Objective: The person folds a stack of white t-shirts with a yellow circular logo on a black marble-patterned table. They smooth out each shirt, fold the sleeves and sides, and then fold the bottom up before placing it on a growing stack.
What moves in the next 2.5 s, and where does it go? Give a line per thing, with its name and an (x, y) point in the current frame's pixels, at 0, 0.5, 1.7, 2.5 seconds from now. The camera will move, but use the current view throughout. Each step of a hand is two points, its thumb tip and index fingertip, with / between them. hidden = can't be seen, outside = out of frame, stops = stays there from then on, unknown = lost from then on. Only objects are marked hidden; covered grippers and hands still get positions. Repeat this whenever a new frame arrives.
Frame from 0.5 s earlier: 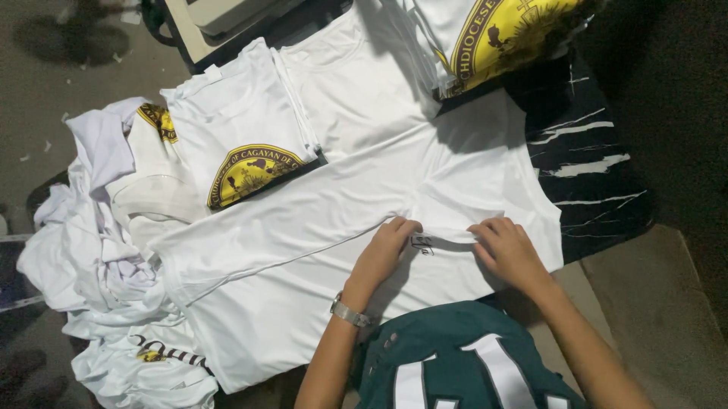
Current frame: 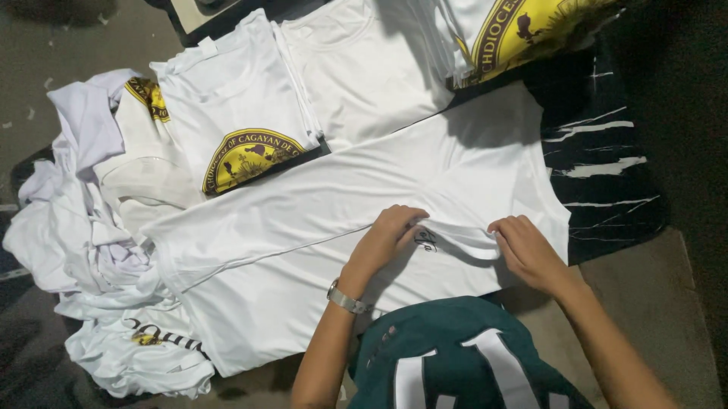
white t-shirt with black lettering: (366, 231) (366, 228) (370, 229) (360, 246)
left hand: (420, 230)/(425, 216) (416, 230)/(421, 222) (444, 195)/(439, 163) (290, 237)/(281, 218)
right hand: (495, 242)/(494, 233) (520, 246)/(507, 230) (492, 171)/(508, 146) (482, 217)/(491, 196)

